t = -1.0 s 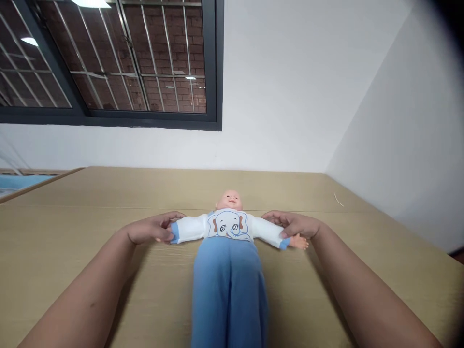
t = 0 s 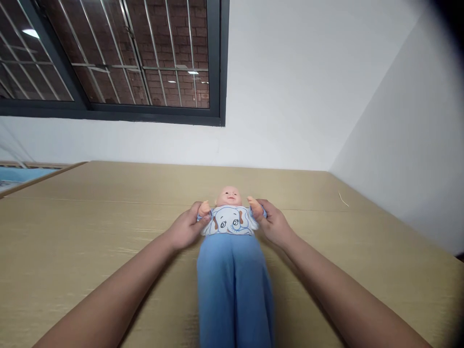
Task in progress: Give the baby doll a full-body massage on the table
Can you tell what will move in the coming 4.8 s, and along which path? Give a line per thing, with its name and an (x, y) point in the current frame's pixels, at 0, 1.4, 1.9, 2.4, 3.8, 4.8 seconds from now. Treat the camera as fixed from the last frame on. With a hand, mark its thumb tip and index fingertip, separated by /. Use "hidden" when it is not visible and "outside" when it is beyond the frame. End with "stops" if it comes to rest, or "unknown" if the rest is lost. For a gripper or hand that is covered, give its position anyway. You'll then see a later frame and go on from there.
left hand: (210, 215)/(208, 215) (196, 206)/(193, 207) (213, 224)/(208, 218) (213, 228)/(214, 223) (204, 217)/(200, 215) (213, 226)/(209, 223)
right hand: (254, 210)/(250, 201) (269, 202)/(265, 204) (247, 218)/(247, 215) (249, 224)/(244, 221) (260, 208)/(260, 208) (249, 218)/(250, 217)

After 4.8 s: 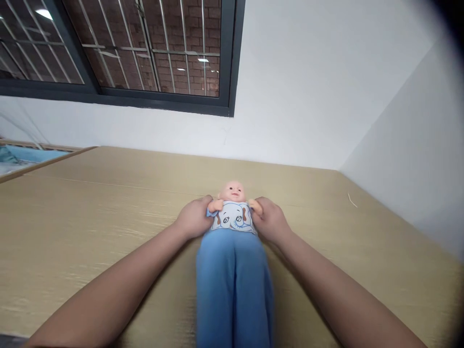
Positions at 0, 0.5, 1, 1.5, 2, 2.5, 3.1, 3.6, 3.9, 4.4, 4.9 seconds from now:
baby doll in blue and white outfit: (232, 234) (232, 223) (232, 230) (233, 240) (234, 237) (233, 233) (233, 237) (233, 241) (232, 238) stops
left hand: (216, 216)/(212, 213) (200, 198)/(197, 198) unknown
right hand: (253, 210)/(253, 210) (271, 200)/(271, 201) (264, 200)/(268, 202) (252, 220)/(250, 221) (256, 217)/(255, 217) (269, 209)/(268, 208) (256, 209)/(260, 210) (250, 221)/(249, 224) (254, 217)/(253, 218) (264, 209)/(265, 206) (262, 205)/(266, 203)

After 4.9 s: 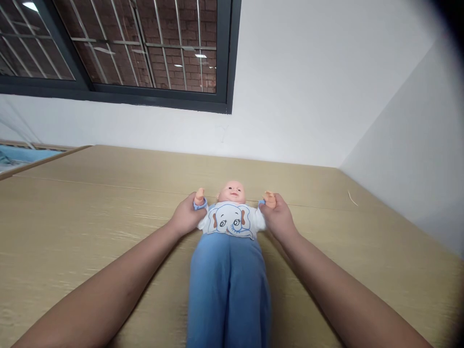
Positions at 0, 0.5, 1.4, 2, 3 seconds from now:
baby doll in blue and white outfit: (229, 238) (229, 242) (231, 221) (231, 236) (232, 233)
left hand: (206, 211)/(203, 207) (212, 218)/(215, 215) (196, 198)/(194, 196) (211, 217)/(210, 214) (203, 210)/(201, 208)
right hand: (261, 205)/(264, 203) (249, 219)/(245, 221) (278, 201)/(278, 200) (251, 215)/(252, 215) (271, 202)/(273, 202)

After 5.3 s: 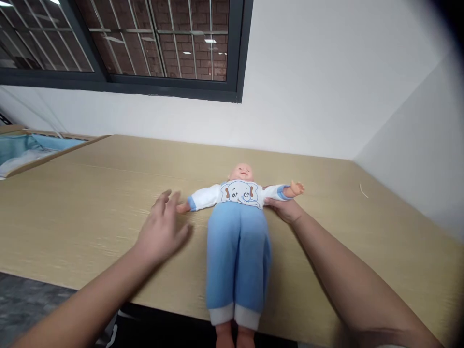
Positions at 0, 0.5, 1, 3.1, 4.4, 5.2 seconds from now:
left hand: (190, 223)/(182, 194) (225, 278)/(234, 278) (223, 264)/(233, 247) (230, 250)/(241, 241) (228, 253)/(240, 235) (236, 261)/(245, 258)
right hand: (264, 200)/(261, 191) (265, 201)/(263, 192) (268, 188)/(280, 177) (267, 189)/(272, 184) (271, 189)/(274, 185) (276, 183)/(284, 181)

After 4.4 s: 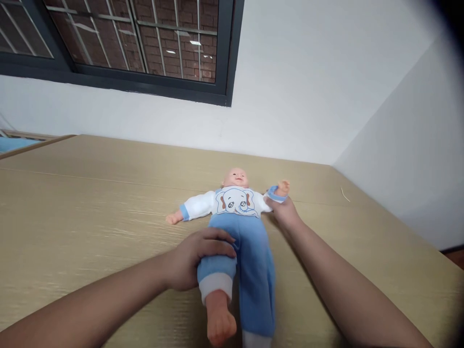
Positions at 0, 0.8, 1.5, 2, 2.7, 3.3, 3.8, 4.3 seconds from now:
left hand: (224, 281)/(238, 258) (234, 289)/(244, 284) (232, 258)/(242, 241) (233, 264)/(241, 246) (230, 298)/(240, 299) (233, 285)/(244, 277) (236, 280)/(246, 265) (235, 280)/(246, 263)
right hand: (265, 198)/(267, 193) (270, 191)/(277, 188) (257, 204)/(248, 195) (257, 205)/(247, 195) (273, 197)/(272, 192) (257, 200)/(255, 191) (254, 205)/(247, 198) (260, 204)/(254, 195)

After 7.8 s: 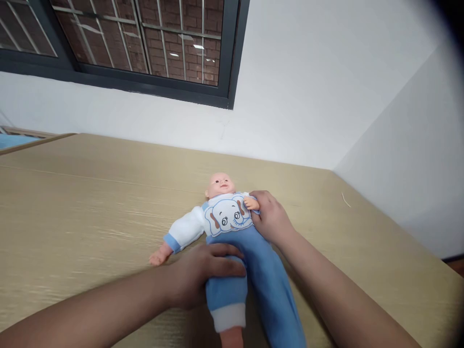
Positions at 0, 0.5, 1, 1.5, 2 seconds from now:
left hand: (233, 298)/(250, 280) (233, 275)/(249, 264) (234, 314)/(251, 297) (249, 330)/(259, 320) (232, 314)/(254, 296)
right hand: (254, 210)/(249, 197) (248, 215)/(243, 211) (268, 202)/(267, 195) (267, 204)/(265, 197) (263, 200)/(266, 195)

